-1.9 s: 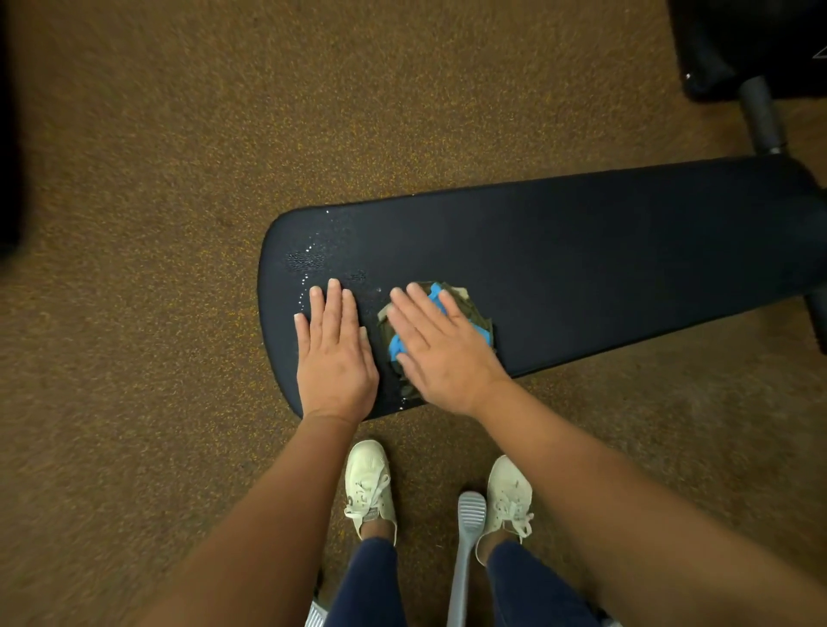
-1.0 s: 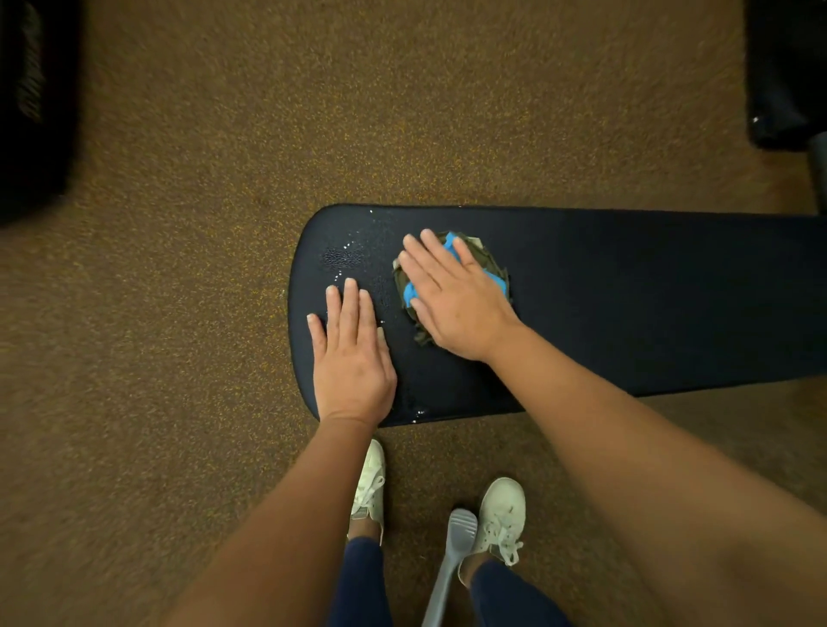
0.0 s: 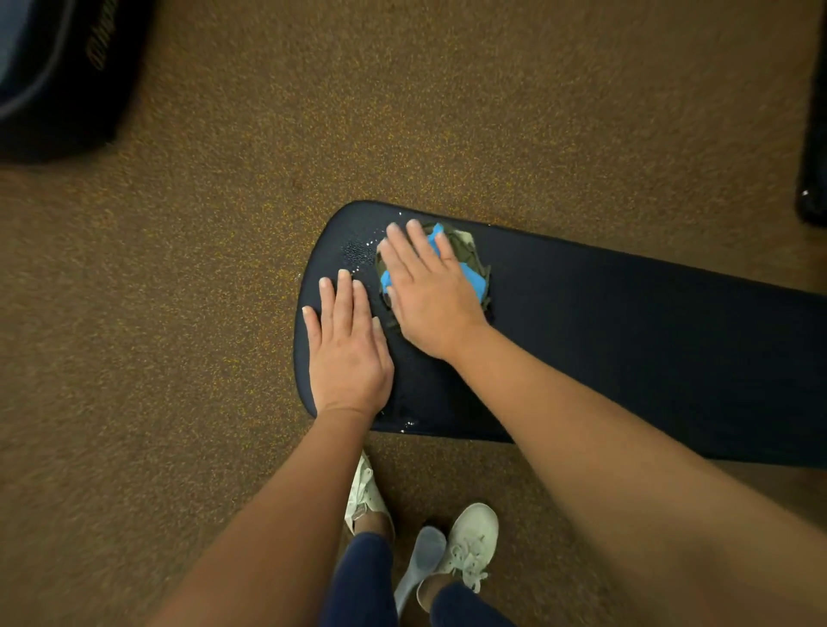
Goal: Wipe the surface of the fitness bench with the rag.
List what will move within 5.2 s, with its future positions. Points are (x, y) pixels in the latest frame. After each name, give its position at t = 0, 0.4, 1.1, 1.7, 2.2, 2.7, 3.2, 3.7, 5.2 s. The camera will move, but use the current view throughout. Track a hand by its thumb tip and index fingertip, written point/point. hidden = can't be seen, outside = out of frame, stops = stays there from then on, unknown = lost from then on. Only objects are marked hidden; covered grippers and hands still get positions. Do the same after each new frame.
blue and olive camouflage rag: (433, 277) (440, 253) (478, 251) (444, 266) (442, 248) (490, 251) (461, 240) (438, 234) (368, 248)
left hand: (372, 319)/(349, 284) (370, 307)/(351, 270) (371, 307)/(353, 269) (368, 296)/(352, 257) (363, 288)/(345, 253) (365, 281)/(339, 250) (355, 277)/(326, 251) (353, 280)/(324, 256) (331, 290)/(307, 276)
right hand: (394, 287)/(393, 244) (400, 258)/(402, 217) (438, 234)/(455, 200) (416, 273)/(427, 235) (409, 250)/(422, 214) (461, 246)/(472, 219) (430, 212)/(453, 209) (404, 207)/(432, 208) (346, 274)/(322, 247)

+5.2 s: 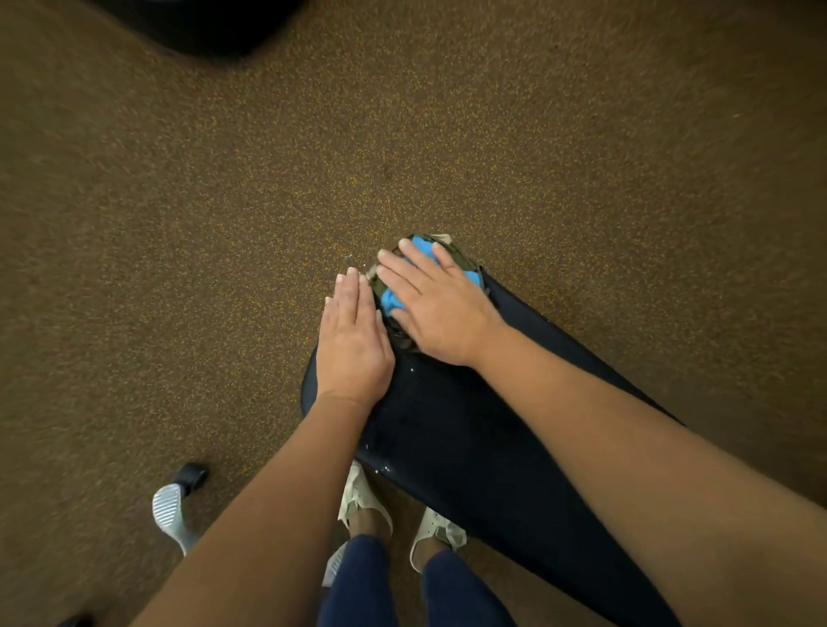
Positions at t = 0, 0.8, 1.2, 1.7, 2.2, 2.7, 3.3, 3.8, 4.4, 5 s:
blue and olive camouflage rag: (426, 290) (416, 302) (427, 297) (424, 267) (440, 264) (447, 265) (428, 277) (418, 304) (412, 294) (394, 317)
left hand: (375, 312)/(360, 284) (364, 310)/(351, 277) (370, 318)/(358, 287) (370, 319)/(356, 286) (371, 319)/(355, 285) (371, 319)/(355, 285) (368, 317)/(352, 285) (362, 322)/(351, 294) (348, 316)/(334, 287) (420, 331)/(405, 287)
right hand: (396, 306)/(386, 267) (385, 321)/(379, 281) (401, 314)/(395, 273) (396, 242)/(412, 234) (412, 239)/(435, 238) (417, 244)/(444, 233) (393, 294)/(390, 257) (394, 327)/(380, 288) (369, 305)/(372, 260) (433, 286)/(428, 266)

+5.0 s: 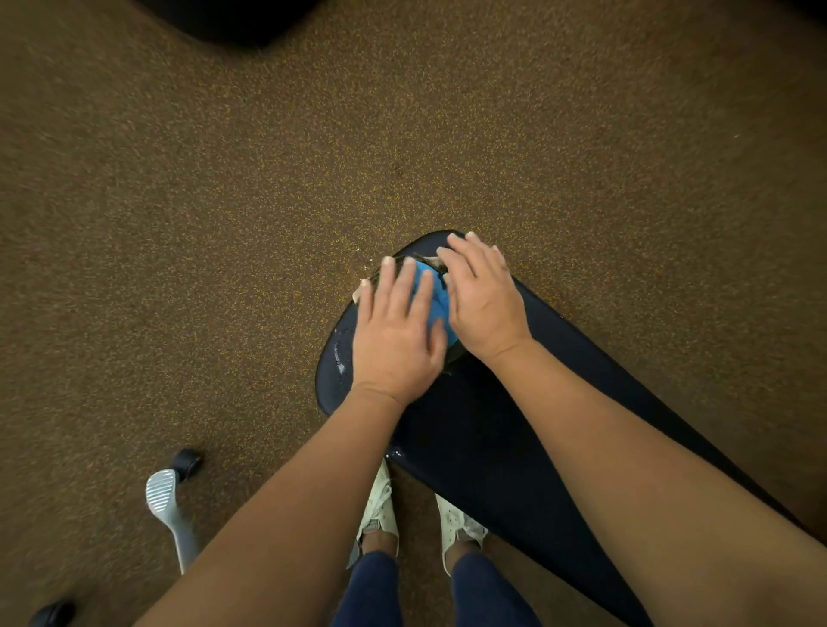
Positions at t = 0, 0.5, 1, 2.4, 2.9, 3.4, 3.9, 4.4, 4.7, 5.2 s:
blue and olive camouflage rag: (411, 305) (379, 310) (376, 313) (368, 311) (374, 305) (353, 337) (351, 357) (346, 379) (352, 369) (389, 379)
left hand: (436, 319)/(423, 277) (423, 326)/(388, 290) (410, 329)/(376, 288) (401, 306)/(356, 280) (406, 303)/(363, 278) (383, 309)/(335, 304) (399, 330)/(355, 311) (364, 351)/(316, 339) (393, 361)/(357, 325) (439, 391)/(416, 343)
right hand: (451, 276)/(446, 257) (449, 290)/(453, 259) (450, 292)/(455, 259) stops

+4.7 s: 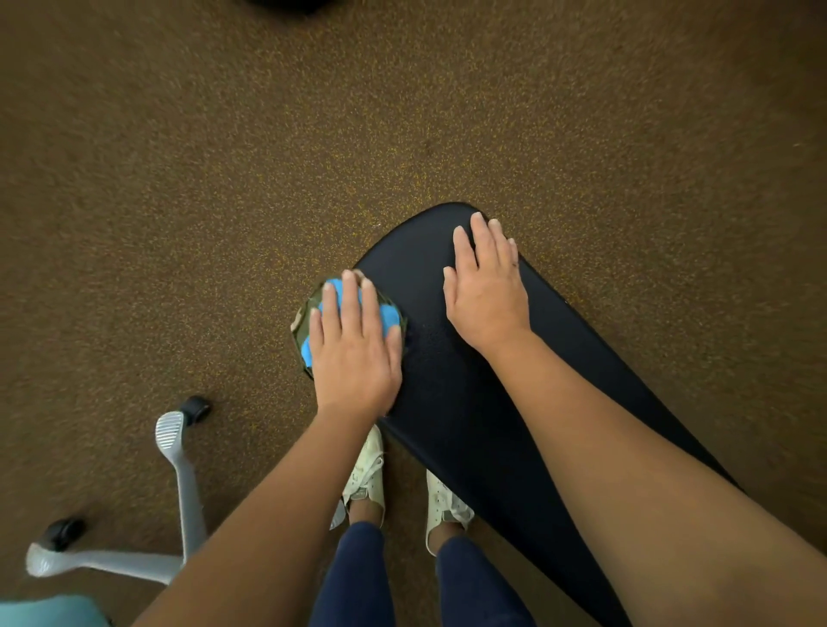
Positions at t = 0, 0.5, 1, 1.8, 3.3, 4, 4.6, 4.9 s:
blue and olive camouflage rag: (349, 327) (384, 342) (398, 357) (372, 363) (358, 373) (347, 342) (350, 358) (349, 348)
left hand: (390, 325)/(359, 286) (432, 360)/(415, 311) (443, 377)/(429, 327) (419, 368)/(392, 328) (377, 355)/(316, 352) (377, 320)/(330, 296) (375, 345)/(330, 326) (372, 330)/(323, 312)

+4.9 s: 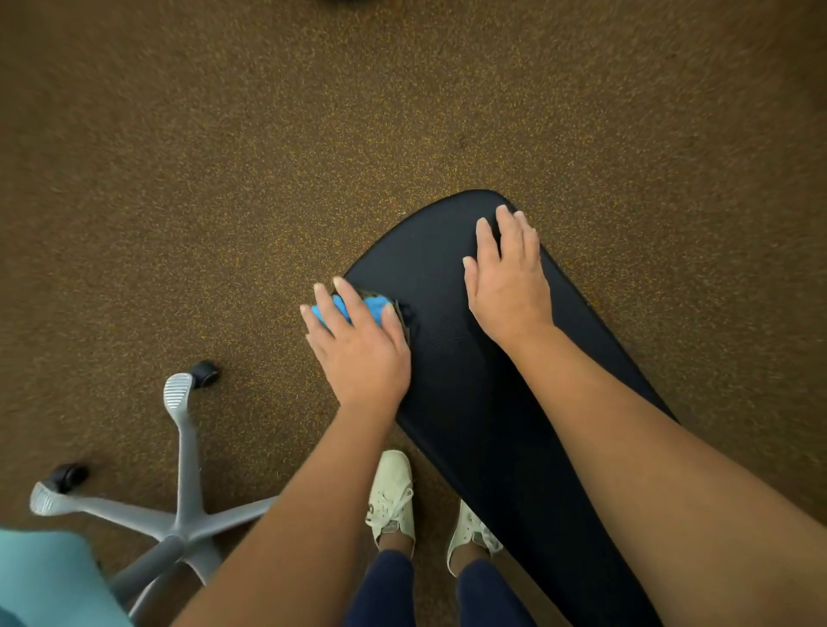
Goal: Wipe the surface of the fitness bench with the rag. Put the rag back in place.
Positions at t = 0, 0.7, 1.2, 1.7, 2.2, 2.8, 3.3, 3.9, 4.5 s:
blue and olive camouflage rag: (360, 326) (368, 310) (371, 301) (430, 275) (549, 267) (710, 305) outside outside outside
left hand: (385, 310)/(339, 287) (413, 306)/(377, 261) (406, 282)/(362, 254) (473, 259)/(467, 230) (579, 198)/(581, 220) (804, 220)/(818, 242) outside outside unknown
right hand: (473, 256)/(491, 222) (473, 258)/(491, 225) (472, 260)/(490, 223) (488, 264)/(493, 219) (575, 207)/(573, 186) (819, 220)/(759, 261) outside outside unknown

